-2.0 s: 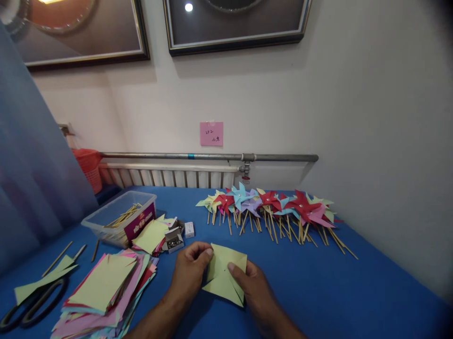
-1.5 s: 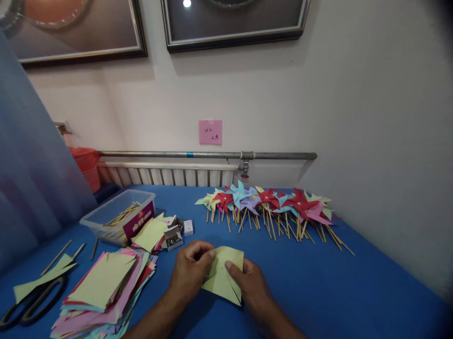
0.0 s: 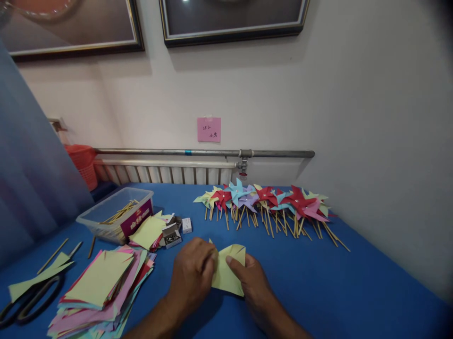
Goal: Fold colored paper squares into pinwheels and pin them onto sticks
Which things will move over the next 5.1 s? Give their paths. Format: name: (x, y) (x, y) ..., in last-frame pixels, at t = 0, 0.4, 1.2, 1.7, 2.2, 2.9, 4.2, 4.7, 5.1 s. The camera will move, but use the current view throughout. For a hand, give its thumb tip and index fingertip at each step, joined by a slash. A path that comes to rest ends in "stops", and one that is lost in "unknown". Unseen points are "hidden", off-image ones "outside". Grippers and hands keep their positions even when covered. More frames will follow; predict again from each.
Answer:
left hand: (210, 253)/(217, 254) (223, 256)/(215, 246) (228, 267)/(220, 254) (221, 266)/(218, 250) (218, 275)/(226, 249) (228, 262)/(223, 247) (223, 268)/(222, 256) (224, 262)/(219, 254) (225, 265)/(221, 255)
right hand: (224, 253)/(221, 255) (221, 256)/(220, 257) (223, 255)/(228, 251) (229, 248)/(234, 237) (228, 271)/(218, 253) (223, 255)/(227, 247) (219, 261)/(222, 268) (219, 259)/(223, 265) (219, 261)/(216, 265)

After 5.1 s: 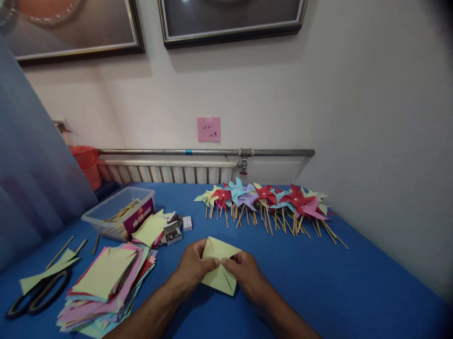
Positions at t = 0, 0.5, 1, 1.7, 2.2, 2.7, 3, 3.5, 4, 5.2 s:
left hand: (224, 261)/(220, 252) (209, 242)/(210, 243) (204, 245)/(209, 247) (216, 254)/(222, 256) (217, 254)/(223, 258) (215, 254)/(224, 257) (213, 257)/(224, 256) (213, 249)/(216, 254) (211, 244)/(212, 243) (222, 260)/(214, 250)

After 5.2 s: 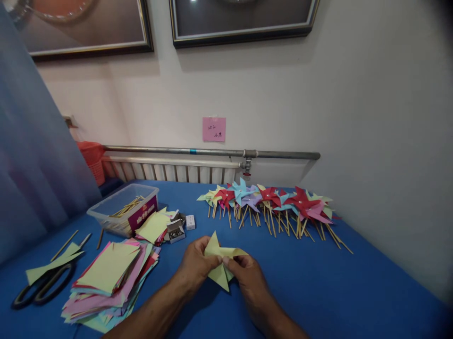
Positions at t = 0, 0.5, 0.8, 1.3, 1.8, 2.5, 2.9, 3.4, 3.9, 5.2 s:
pale yellow-green pinwheel paper: (222, 260) (221, 264) (220, 266) (225, 251) (222, 255) (222, 258) (218, 261) (223, 259) (227, 257) (223, 259)
left hand: (226, 259)/(218, 249) (219, 268)/(223, 254) (220, 269)/(223, 256) (224, 249)/(221, 240) (225, 255)/(222, 245) (228, 258)/(224, 249) (214, 242)/(214, 247) (213, 247)/(219, 248) (222, 253)/(226, 257) (214, 247)/(220, 240)
right hand: (221, 254)/(222, 255) (225, 266)/(220, 248) (223, 267)/(217, 250) (229, 251)/(231, 241) (221, 255)/(225, 249) (223, 257)/(228, 262) (222, 260)/(225, 266) (225, 258)/(228, 264) (227, 257)/(229, 262) (225, 251)/(227, 259)

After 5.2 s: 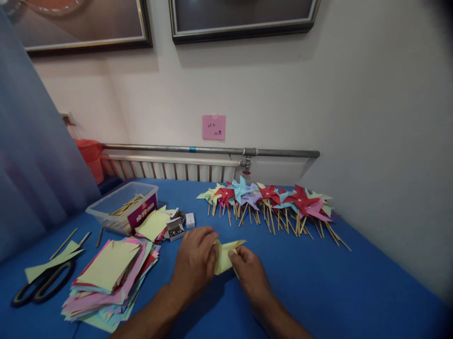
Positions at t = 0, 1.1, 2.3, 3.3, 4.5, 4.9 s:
left hand: (214, 245)/(220, 238) (231, 253)/(220, 247) (218, 261)/(218, 251) (232, 258)/(226, 240) (228, 251)/(223, 245) (211, 240)/(217, 243)
right hand: (226, 249)/(227, 257) (222, 250)/(224, 258) (224, 255)/(224, 245) (227, 251)/(230, 242) (224, 256)/(226, 258) (223, 257)/(227, 262)

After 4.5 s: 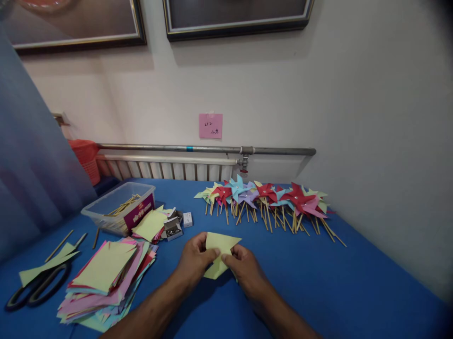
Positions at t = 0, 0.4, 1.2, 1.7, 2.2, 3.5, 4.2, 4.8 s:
left hand: (224, 249)/(220, 243) (208, 239)/(213, 241) (210, 244)/(218, 244) (214, 238)/(210, 244) (207, 240)/(207, 235) (216, 249)/(223, 252) (216, 248)/(222, 252) (215, 252)/(225, 249)
right hand: (221, 254)/(223, 256) (220, 255)/(224, 260) (220, 252)/(222, 256) (220, 254)/(222, 258) (219, 254)/(220, 259) (221, 251)/(220, 252) (220, 250)/(223, 255) (224, 243)/(227, 254)

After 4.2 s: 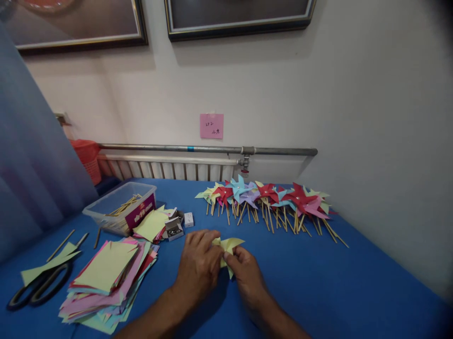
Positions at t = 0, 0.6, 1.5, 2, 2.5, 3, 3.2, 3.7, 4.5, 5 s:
left hand: (217, 249)/(223, 253) (217, 252)/(226, 250) (222, 253)/(216, 240) (220, 252)/(215, 239) (220, 252)/(215, 240) (220, 244)/(216, 240) (202, 225)/(200, 227) (170, 225)/(173, 229) (170, 234)/(171, 239) (170, 232)/(170, 237)
right hand: (221, 251)/(224, 256) (226, 244)/(229, 254) (219, 251)/(222, 259) (218, 251)/(219, 258) (218, 250)/(222, 260) (220, 250)/(223, 256) (225, 246)/(226, 252) stops

